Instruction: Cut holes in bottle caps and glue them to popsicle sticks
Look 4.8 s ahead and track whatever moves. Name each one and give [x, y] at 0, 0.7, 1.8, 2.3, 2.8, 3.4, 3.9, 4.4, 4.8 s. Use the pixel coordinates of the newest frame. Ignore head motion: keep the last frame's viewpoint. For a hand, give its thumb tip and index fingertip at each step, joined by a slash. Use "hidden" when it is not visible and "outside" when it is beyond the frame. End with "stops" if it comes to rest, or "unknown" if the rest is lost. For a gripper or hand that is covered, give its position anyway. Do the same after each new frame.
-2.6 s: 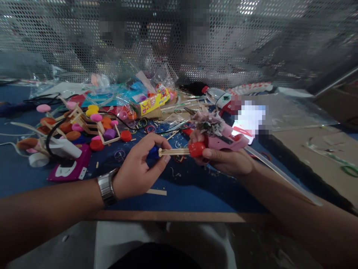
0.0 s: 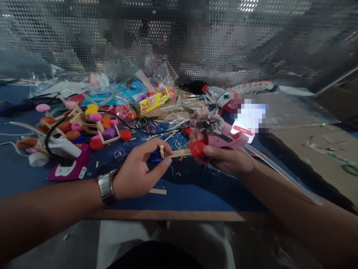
popsicle stick frame with red and blue bottle caps: [178, 153] [178, 152] [179, 151] [181, 155] [182, 159] [183, 162] [182, 159] stops
pink hot glue gun: [219, 134] [219, 134] [218, 130] [216, 133] [215, 136] [212, 137] [213, 135] stops
right hand: [205, 148]/[200, 140] [207, 147]/[201, 138] [211, 136]/[200, 136] [214, 134]/[200, 140] [205, 142]/[192, 139] [201, 144]/[192, 146] [203, 142]/[192, 144] [203, 142]/[192, 143] [203, 139]/[193, 143]

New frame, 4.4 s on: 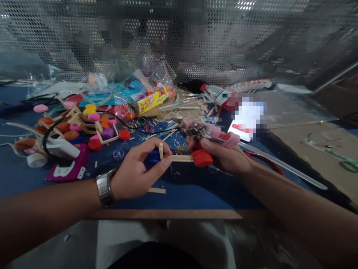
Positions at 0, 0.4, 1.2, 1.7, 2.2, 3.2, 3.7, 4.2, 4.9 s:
popsicle stick frame with red and blue bottle caps: [181, 158] [181, 157] [180, 156] [180, 157] [180, 157] [181, 162] [184, 176] [187, 176] [182, 154]
pink hot glue gun: [211, 134] [212, 133] [211, 132] [209, 133] [209, 133] [208, 137] [199, 134] [208, 131] [211, 124]
left hand: [170, 158]/[170, 157] [170, 157]/[171, 158] [169, 157]/[170, 158] [169, 157]/[170, 158] [169, 157]/[170, 158] [172, 161]/[172, 163] [180, 174]/[176, 178] [179, 177]/[182, 181] [172, 161]/[174, 160]
right hand: [201, 141]/[191, 143] [201, 138]/[191, 142] [203, 137]/[190, 141] [201, 140]/[191, 145] [201, 139]/[191, 145] [192, 146]/[185, 145] [190, 142]/[187, 149] [194, 131]/[190, 136] [198, 127]/[197, 132]

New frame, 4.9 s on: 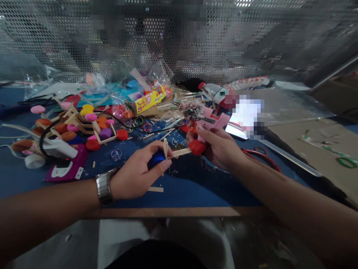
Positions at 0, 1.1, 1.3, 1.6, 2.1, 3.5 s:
popsicle stick frame with red and blue bottle caps: [178, 152] [186, 178] [184, 179] [178, 166] [173, 167] [173, 167]
pink hot glue gun: [207, 122] [202, 121] [202, 119] [200, 119] [189, 118] [203, 159]
left hand: [169, 160]/[170, 158] [177, 179]/[173, 181] [178, 181]/[175, 182] [174, 170]/[173, 173] [168, 165]/[175, 159] [106, 215]/[91, 255]
right hand: [194, 125]/[194, 130] [189, 136]/[194, 129] [187, 131]/[192, 127] [187, 127]/[193, 126] [182, 135]/[185, 134] [223, 158]/[205, 152]

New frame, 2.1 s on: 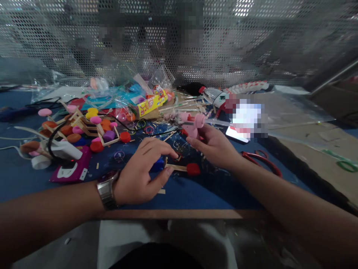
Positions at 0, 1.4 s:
pink hot glue gun: [191, 122] [205, 162]
left hand: [170, 167]/[177, 161] [111, 214]/[96, 254]
right hand: [184, 138]/[187, 137] [225, 161]/[207, 154]

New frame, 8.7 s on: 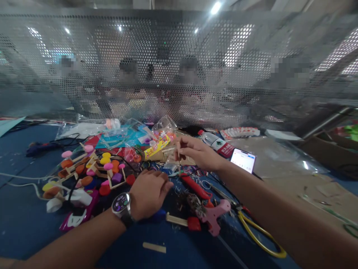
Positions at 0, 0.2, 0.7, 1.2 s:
popsicle stick frame with red and blue bottle caps: [176, 220] [176, 220] [174, 215] [153, 181]
left hand: [168, 181]/[164, 186] [193, 229]/[182, 200] [159, 220]/[164, 209] [143, 185]/[142, 180]
right hand: [178, 151]/[179, 152] [194, 157]/[193, 157] [218, 215]/[207, 202] [224, 205]/[214, 211]

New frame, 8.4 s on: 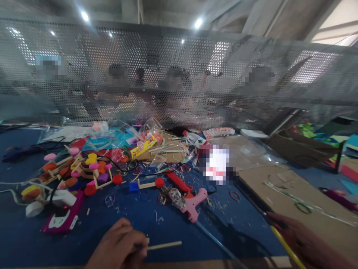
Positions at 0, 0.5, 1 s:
thin wooden stick: hidden [162, 176] [158, 191]

